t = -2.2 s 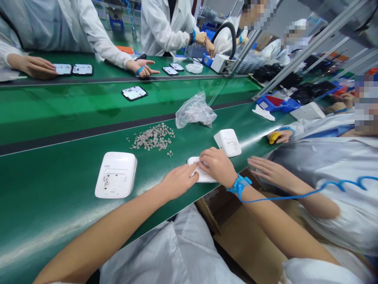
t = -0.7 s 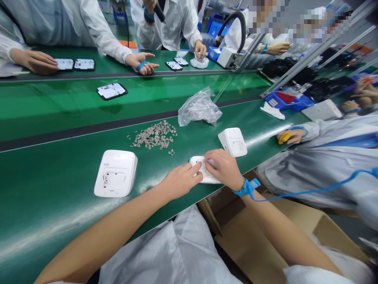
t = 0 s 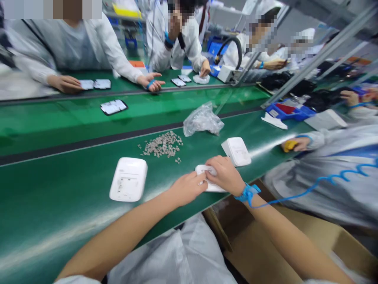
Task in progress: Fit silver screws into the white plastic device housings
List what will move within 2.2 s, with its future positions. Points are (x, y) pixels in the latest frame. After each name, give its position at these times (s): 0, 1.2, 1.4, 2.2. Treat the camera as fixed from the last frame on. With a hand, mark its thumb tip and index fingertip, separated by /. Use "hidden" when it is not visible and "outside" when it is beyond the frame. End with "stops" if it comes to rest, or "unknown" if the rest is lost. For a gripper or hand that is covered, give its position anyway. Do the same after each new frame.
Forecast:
white plastic device housing: (211, 178) (138, 196) (113, 191) (111, 190)
right hand: (208, 170)/(207, 168) (116, 210)/(104, 194) (93, 197)/(87, 185) (180, 154)/(171, 156)

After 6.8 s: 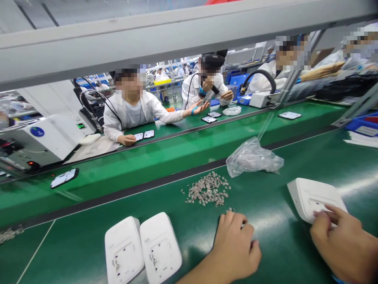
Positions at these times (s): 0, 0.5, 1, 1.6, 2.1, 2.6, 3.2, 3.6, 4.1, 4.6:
white plastic device housing: (317, 201) (299, 215) (294, 235) (268, 232) (265, 231) (263, 232) (264, 232) (262, 242) (255, 235) (259, 234)
left hand: (257, 245)/(251, 236) (262, 244)/(260, 223) (270, 251)/(273, 236) (271, 251)/(266, 243) (272, 251)/(267, 247) (274, 251)/(266, 246) (286, 268)/(269, 249) outside/(269, 246) outside/(271, 249) (294, 283)/(265, 249)
right hand: (319, 210)/(324, 198) (287, 211)/(274, 203) (275, 210)/(262, 206) (257, 211)/(256, 215) (254, 212)/(257, 218) (270, 227)/(258, 226) (271, 234)/(258, 231) (263, 231)/(255, 228) (265, 233)/(254, 229) (258, 217)/(252, 212)

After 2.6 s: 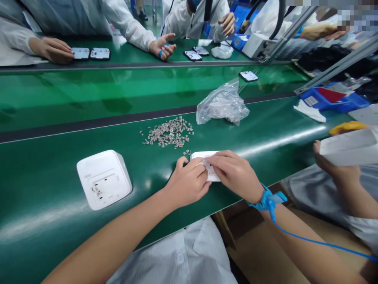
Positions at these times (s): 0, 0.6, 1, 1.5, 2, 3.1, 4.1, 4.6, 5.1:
white plastic device housing: (104, 179) (104, 179) (104, 179) (104, 179) (104, 179) (104, 179) (104, 179) (104, 179) (101, 194)
white plastic device housing: (210, 166) (211, 165) (207, 169) (205, 166) (207, 166) (177, 191) (175, 193) (179, 193) (158, 192)
left hand: (210, 179)/(205, 177) (214, 189)/(207, 178) (216, 198)/(208, 176) (217, 200)/(208, 178) (215, 196)/(204, 178) (196, 222)/(187, 194) (194, 220)/(188, 198) (187, 224)/(181, 204) (143, 221)/(129, 200)
right hand: (215, 163)/(205, 163) (213, 168)/(204, 167) (208, 167)/(202, 165) (208, 168)/(201, 165) (208, 157)/(204, 153) (176, 182)/(177, 177) (174, 183)/(171, 172) (175, 193)/(176, 185) (160, 246)/(158, 206)

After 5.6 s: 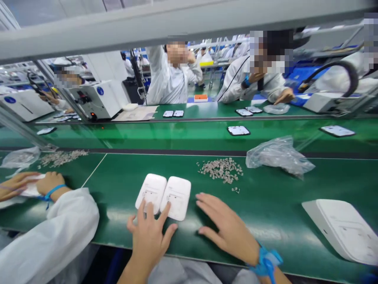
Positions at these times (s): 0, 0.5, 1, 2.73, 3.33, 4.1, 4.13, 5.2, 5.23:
white plastic device housing: (151, 193) (126, 174) stops
white plastic device housing: (176, 198) (148, 174) stops
white plastic device housing: (343, 230) (329, 220) (265, 205) (263, 214) (259, 211) (256, 209) (255, 209) (260, 207) (260, 207)
left hand: (168, 219)/(170, 203) (194, 186)/(194, 182) (232, 189)/(234, 189) (276, 247)/(262, 229) (278, 255)/(268, 227) (274, 245)/(265, 232) (274, 245)/(265, 232) stops
right hand: (204, 228)/(201, 203) (307, 222)/(326, 222) (255, 200)/(256, 194) (277, 213)/(268, 213) (263, 208)/(256, 208) (259, 204)/(253, 204) (259, 205)/(252, 204) (267, 218)/(250, 204) (267, 218)/(249, 204)

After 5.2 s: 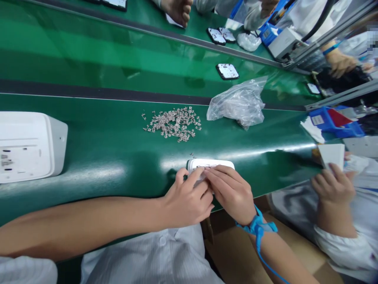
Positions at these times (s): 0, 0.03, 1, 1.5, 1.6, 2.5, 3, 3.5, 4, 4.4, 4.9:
white plastic device housing: (211, 174) (211, 174) (208, 175) (200, 196) (177, 202) (75, 156) (74, 150) stops
white plastic device housing: hidden hidden (301, 169) (301, 169) (301, 169) (230, 188) (200, 196) (177, 200) (174, 205) (175, 201) (173, 192)
left hand: (212, 202)/(208, 192) (211, 202)/(208, 192) (212, 209)/(207, 191) (200, 233)/(197, 199) (182, 247)/(182, 207) (115, 180)/(89, 155) (190, 234)/(192, 201) (181, 214)/(178, 195) (174, 190)/(171, 189) (179, 210)/(173, 189) (185, 231)/(178, 199)
right hand: (213, 180)/(201, 171) (214, 180)/(200, 171) (208, 166)/(204, 156) (207, 173)/(210, 158) (217, 172)/(224, 156) unknown

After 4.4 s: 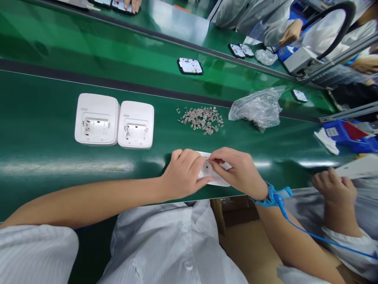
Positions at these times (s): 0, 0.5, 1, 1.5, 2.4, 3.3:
white plastic device housing: (211, 169) (205, 166) (204, 163) (207, 163) (207, 163) (210, 172)
left hand: (212, 178)/(204, 166) (213, 200)/(206, 177) (213, 200)/(208, 176) (212, 199)/(208, 176) (213, 201)/(207, 177) (207, 203)/(197, 182)
right hand: (213, 160)/(209, 164) (207, 158)/(205, 162) (210, 169)/(201, 165) (211, 173)/(201, 164) (211, 171)/(203, 164) (209, 158)/(212, 151)

